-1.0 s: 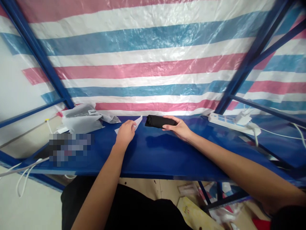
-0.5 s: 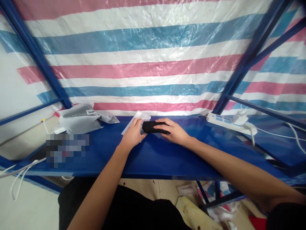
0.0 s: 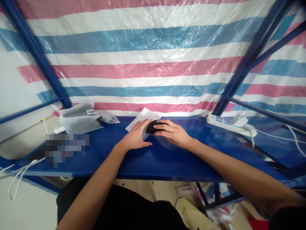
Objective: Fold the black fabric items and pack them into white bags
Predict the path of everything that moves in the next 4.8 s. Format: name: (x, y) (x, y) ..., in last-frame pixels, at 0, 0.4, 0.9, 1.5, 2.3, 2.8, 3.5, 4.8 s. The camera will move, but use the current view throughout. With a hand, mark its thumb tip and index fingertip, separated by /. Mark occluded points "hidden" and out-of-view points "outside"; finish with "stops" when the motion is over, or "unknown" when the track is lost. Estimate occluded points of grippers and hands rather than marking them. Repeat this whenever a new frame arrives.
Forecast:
white translucent bag: (142, 119) (140, 129) (142, 133) (146, 135) (144, 134) (146, 131) (150, 127) (145, 126)
black fabric item: (154, 127) (155, 128) (154, 133) (155, 128) (153, 129) (153, 128) hidden (150, 127)
left hand: (153, 146)/(152, 120) (151, 137)/(151, 121) (151, 140)/(152, 126) (152, 140)/(151, 120) (151, 136)/(151, 121) (151, 133)/(154, 125) (151, 134)/(157, 130) (140, 127)/(142, 124)
right hand: (162, 134)/(154, 135) (163, 133)/(157, 132) (159, 139)/(152, 128) (159, 132)/(157, 123) (159, 134)/(156, 126) (156, 134)/(152, 127) (154, 139)/(151, 132) (160, 130)/(159, 128)

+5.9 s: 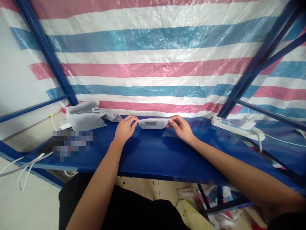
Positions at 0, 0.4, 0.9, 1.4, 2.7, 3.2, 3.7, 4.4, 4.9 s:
white translucent bag: (153, 123) (146, 126) (108, 121) (111, 122) (109, 124) stops
white translucent bag: (85, 108) (85, 108) (85, 108) (85, 108) (85, 108) (81, 108) (88, 95) (154, 124) (153, 128)
left hand: (138, 121)/(140, 121) (130, 116)/(129, 115) (90, 119)/(90, 116) (100, 115)/(99, 110) unknown
right hand: (170, 121)/(170, 122) (164, 127)/(165, 120) (165, 126)/(165, 121) (164, 128)/(163, 122) unknown

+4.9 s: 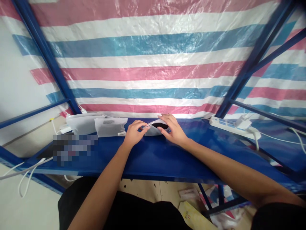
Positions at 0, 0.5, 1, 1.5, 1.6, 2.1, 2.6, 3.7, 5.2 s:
white translucent bag: (154, 129) (155, 130) (155, 128) (156, 128) (156, 128) (154, 130) (160, 133) (155, 124) (151, 134)
black fabric item with orange logo: (161, 126) (157, 126) (158, 126) (159, 126) (158, 126) (153, 127) (160, 133) (172, 115) (175, 126)
left hand: (149, 127)/(149, 126) (149, 128)/(151, 128) (145, 124)/(147, 125) (147, 125)/(148, 126) (148, 126)/(149, 126) (144, 128)/(151, 124) (157, 136)/(165, 125) (148, 124)/(147, 127) (152, 131)/(151, 128)
right hand: (160, 128)/(157, 119) (162, 126)/(158, 125) (169, 124)/(167, 125) (169, 125)/(167, 125) (168, 126)/(166, 125) (162, 132)/(158, 131) (158, 136)/(155, 127) (174, 116)/(168, 116) (178, 118)/(182, 114)

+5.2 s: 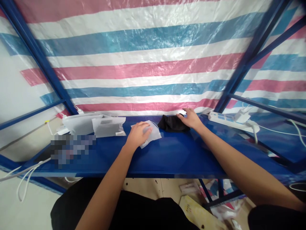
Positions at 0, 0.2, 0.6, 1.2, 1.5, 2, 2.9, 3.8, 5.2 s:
white translucent bag: (109, 127) (109, 127) (109, 127) (109, 127) (109, 127) (109, 127) (109, 127) (109, 127) (123, 122)
white translucent bag: (150, 132) (147, 132) (145, 133) stops
black fabric item with orange logo: (174, 123) (173, 124) (171, 123) (174, 122) (182, 118) (197, 143) stops
left hand: (151, 128)/(150, 126) (152, 134)/(152, 129) (155, 133)/(153, 128) (154, 133)/(149, 125) (154, 133)/(146, 125) (154, 134)/(146, 125) (152, 132)/(146, 124) (149, 129)/(148, 124) (129, 115)/(130, 115)
right hand: (177, 114)/(181, 110) (172, 118)/(173, 117) (172, 123)/(168, 117) (167, 121)/(167, 122) (185, 101)/(182, 108) (187, 104)/(183, 108) unknown

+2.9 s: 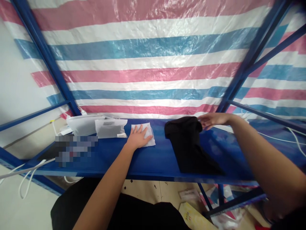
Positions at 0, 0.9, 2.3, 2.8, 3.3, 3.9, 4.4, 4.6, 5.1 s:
white translucent bag: (111, 128) (111, 128) (125, 124) (140, 124) (144, 127) (147, 125) (145, 121) (142, 122) (145, 124)
left hand: (153, 135)/(147, 127) (150, 132)/(149, 127) (131, 118)/(131, 117) (135, 119)/(129, 110) (143, 123)/(141, 124) (146, 128)/(149, 128) (132, 117)/(134, 118) (128, 116)/(130, 118) (136, 119)/(138, 118)

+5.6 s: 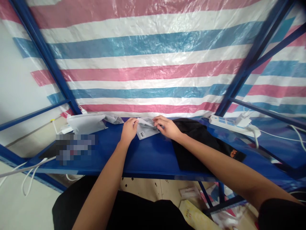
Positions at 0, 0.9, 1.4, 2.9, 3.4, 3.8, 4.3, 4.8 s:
white translucent bag: (146, 124) (148, 123) (149, 123) (150, 119) (142, 119) (137, 119) (144, 127) (146, 132)
black fabric item: hidden (154, 123) (157, 123) (160, 121) (165, 119) (164, 121) (162, 125) (160, 122)
left hand: (138, 120)/(140, 121) (142, 121)/(147, 121) (146, 122)/(152, 121) (135, 113)/(133, 124) unknown
right hand: (158, 125)/(154, 127) (154, 128)/(152, 120) (158, 125)/(154, 120) (162, 120)/(160, 120) (169, 114)/(163, 114) (166, 116)/(161, 118) (163, 118)/(157, 122) (160, 125)/(157, 115)

